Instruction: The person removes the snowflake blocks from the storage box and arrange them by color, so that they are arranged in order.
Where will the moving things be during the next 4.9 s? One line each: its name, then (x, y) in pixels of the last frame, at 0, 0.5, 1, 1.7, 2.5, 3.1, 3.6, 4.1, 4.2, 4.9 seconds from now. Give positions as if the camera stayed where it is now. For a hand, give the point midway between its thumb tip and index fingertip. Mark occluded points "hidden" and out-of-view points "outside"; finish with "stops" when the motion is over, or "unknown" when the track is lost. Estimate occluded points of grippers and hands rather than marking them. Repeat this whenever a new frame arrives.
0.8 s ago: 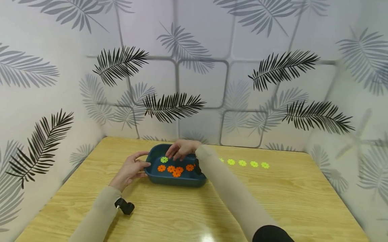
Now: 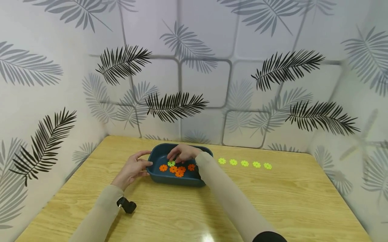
yellow-green snowflake block: (171, 163) (173, 165) (174, 166) (176, 161) (181, 155) (193, 157) (200, 160) (212, 162) (216, 163) (237, 164)
right hand: (175, 157) (175, 161) (176, 163) (177, 155) (181, 151) (193, 155) (200, 158) (212, 160) (215, 160) (234, 161)

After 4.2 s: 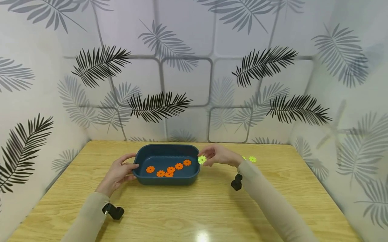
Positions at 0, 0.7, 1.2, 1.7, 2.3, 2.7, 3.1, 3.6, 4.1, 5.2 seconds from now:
yellow-green snowflake block: (202, 160) (222, 160) (235, 161) (245, 160) (253, 160) (259, 162) (262, 161) stops
right hand: (202, 157) (220, 157) (231, 157) (242, 158) (248, 157) (253, 158) (256, 158) (257, 156) (257, 156) (257, 153)

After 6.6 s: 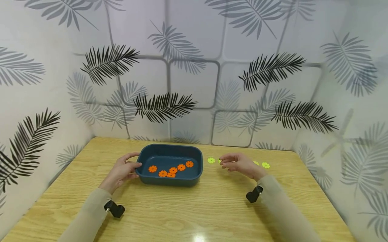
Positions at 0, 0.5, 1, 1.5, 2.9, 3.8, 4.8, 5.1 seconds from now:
orange snowflake block: (190, 164) (190, 164) (190, 164) (190, 164) (186, 169) (180, 166) (178, 160) (180, 159)
right hand: (220, 158) (207, 156) (197, 150) (187, 149) (186, 165) (180, 165) (178, 154) (180, 154)

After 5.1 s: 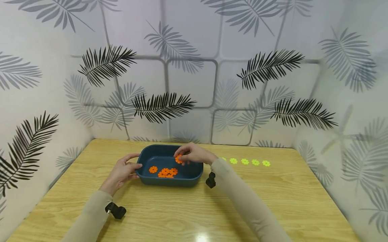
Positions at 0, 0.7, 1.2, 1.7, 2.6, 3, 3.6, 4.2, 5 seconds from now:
orange snowflake block: (179, 159) (186, 158) (192, 156) (199, 155) (208, 160) (212, 167) stops
right hand: (179, 154) (186, 155) (193, 154) (198, 153) (207, 158) (210, 164) stops

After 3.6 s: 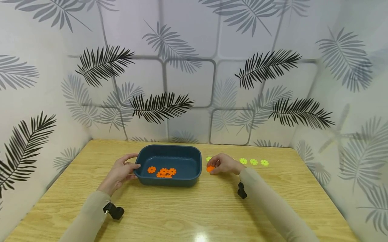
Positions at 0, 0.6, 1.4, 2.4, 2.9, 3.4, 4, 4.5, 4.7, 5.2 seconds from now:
right hand: (209, 166) (208, 165) (208, 165) (205, 158) (197, 156) (186, 155) (174, 162) (173, 166) (173, 168) (173, 169)

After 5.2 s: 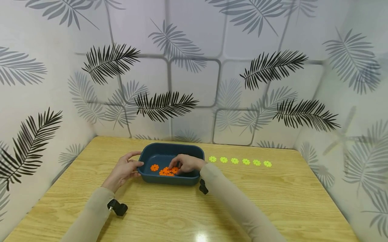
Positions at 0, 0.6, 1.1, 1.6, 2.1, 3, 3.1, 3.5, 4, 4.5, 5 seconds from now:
orange snowflake block: (176, 170) (176, 169) (175, 164) (177, 159) (180, 160) (191, 157) (192, 157) (199, 157) (209, 157) (217, 160) (221, 166)
right hand: (175, 168) (176, 167) (174, 164) (177, 157) (181, 157) (191, 155) (192, 154) (199, 154) (208, 155) (215, 158) (219, 163)

